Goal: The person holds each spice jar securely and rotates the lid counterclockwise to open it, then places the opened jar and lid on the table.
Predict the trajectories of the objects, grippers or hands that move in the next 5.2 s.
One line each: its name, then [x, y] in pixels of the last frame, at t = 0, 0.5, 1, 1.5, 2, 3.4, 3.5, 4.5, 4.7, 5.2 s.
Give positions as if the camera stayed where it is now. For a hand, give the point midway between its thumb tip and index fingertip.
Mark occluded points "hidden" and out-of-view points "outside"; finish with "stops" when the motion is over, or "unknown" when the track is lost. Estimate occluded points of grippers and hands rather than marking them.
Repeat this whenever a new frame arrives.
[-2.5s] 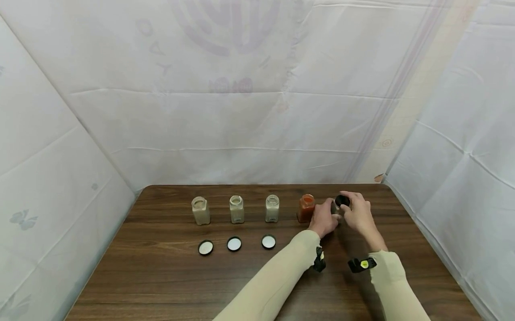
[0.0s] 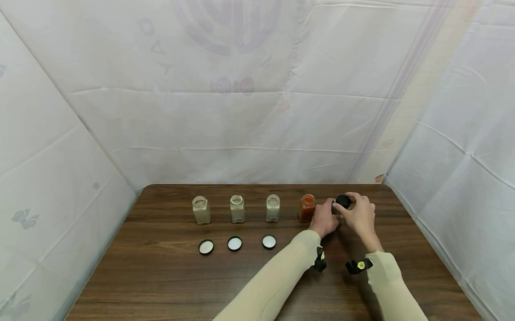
black spice jar lid with white liner: [343, 201] [344, 201] [344, 200] [343, 201] [343, 200] [344, 199] [345, 199] [350, 201] [351, 201] [356, 207]
right hand: [336, 200] [336, 199] [336, 199] [335, 197] [337, 199] [337, 199] [337, 199] [343, 201] [344, 200] [348, 206]

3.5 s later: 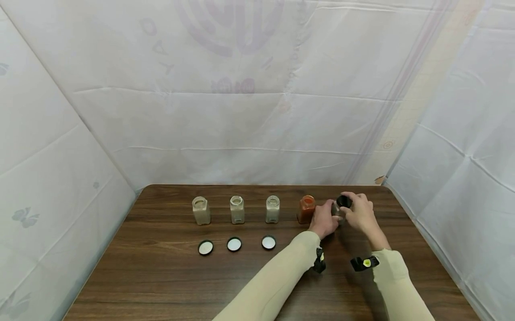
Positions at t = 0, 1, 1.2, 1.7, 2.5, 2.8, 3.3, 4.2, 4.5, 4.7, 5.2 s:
black spice jar lid with white liner: [344, 201] [349, 203] [351, 203] [356, 208] [358, 220] [356, 223] [350, 229] [340, 235] stops
right hand: [337, 200] [342, 202] [344, 201] [347, 207] [350, 220] [350, 224] [347, 230] [336, 237] stops

